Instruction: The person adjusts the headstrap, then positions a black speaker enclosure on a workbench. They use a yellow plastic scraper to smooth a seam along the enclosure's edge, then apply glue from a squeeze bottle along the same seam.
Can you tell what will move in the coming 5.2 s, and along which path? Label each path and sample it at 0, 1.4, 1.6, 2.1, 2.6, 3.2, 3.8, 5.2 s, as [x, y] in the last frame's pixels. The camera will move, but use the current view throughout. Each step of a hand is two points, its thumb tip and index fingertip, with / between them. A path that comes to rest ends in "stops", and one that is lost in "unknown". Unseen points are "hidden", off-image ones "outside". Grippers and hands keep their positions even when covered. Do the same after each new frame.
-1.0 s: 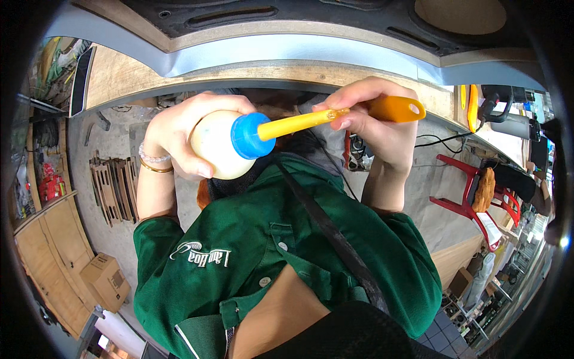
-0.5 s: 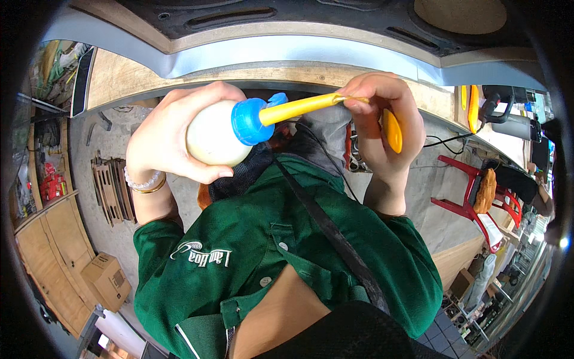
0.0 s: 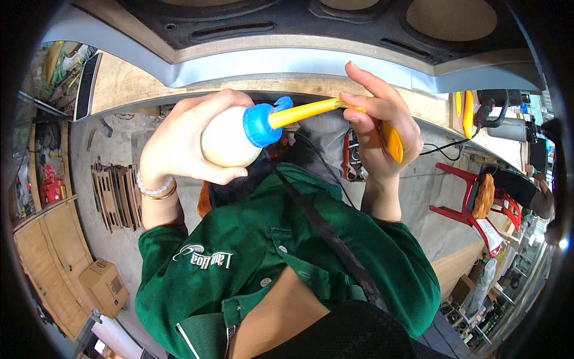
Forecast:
glue squeeze bottle with blue cap and yellow nozzle: [235, 135] [239, 135] [239, 138] [238, 141] [245, 130] [248, 115] [251, 127] [287, 119]
yellow plastic scraper: [389, 138] [402, 145] [406, 135] [404, 148] [406, 124] [396, 132] [459, 131] [378, 137]
small yellow dried glue plug: [355, 109] [363, 125] [361, 117] [359, 136] [363, 105] [360, 99] hidden hidden
left hand: [243, 172]/[252, 108] [250, 170]/[249, 105] [250, 173]/[249, 108] [249, 180]/[252, 114] [255, 161]/[245, 99] [258, 140]/[243, 80] [263, 160]/[252, 95] [298, 161]/[285, 87]
right hand: [341, 116]/[348, 99] [339, 134]/[353, 98] [342, 120]/[360, 96] [338, 144]/[348, 111] [353, 115]/[359, 86] [349, 102]/[352, 85] [458, 110]/[455, 93] [362, 145]/[356, 136]

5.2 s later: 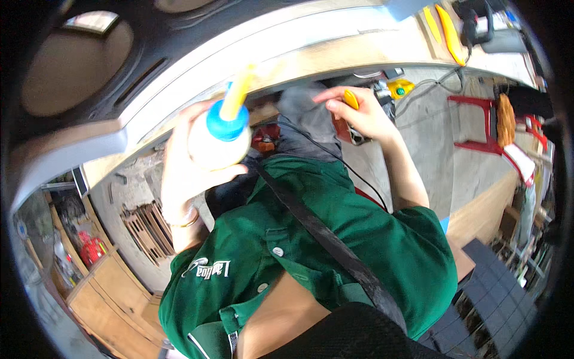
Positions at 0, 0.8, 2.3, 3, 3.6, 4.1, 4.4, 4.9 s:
glue squeeze bottle with blue cap and yellow nozzle: [221, 136] [137, 201] [85, 206] [89, 231] [90, 230] [92, 226] [94, 228] [95, 219]
yellow plastic scraper: [350, 101] [203, 174] [274, 35] [239, 67] [208, 106] [262, 86] [257, 62] [261, 55]
left hand: [247, 173]/[209, 105] [115, 266]/[89, 200] [83, 266]/[53, 203] [98, 294]/[56, 231] [98, 291]/[60, 230] [97, 285]/[62, 231] [100, 287]/[64, 233] [99, 251]/[69, 220]
right hand: [333, 117]/[324, 108] [227, 221]/[166, 146] [292, 7]/[264, 23] [257, 70]/[226, 56] [222, 103]/[197, 99] [286, 78]/[270, 70] [272, 65]/[260, 49] [253, 60]/[239, 48]

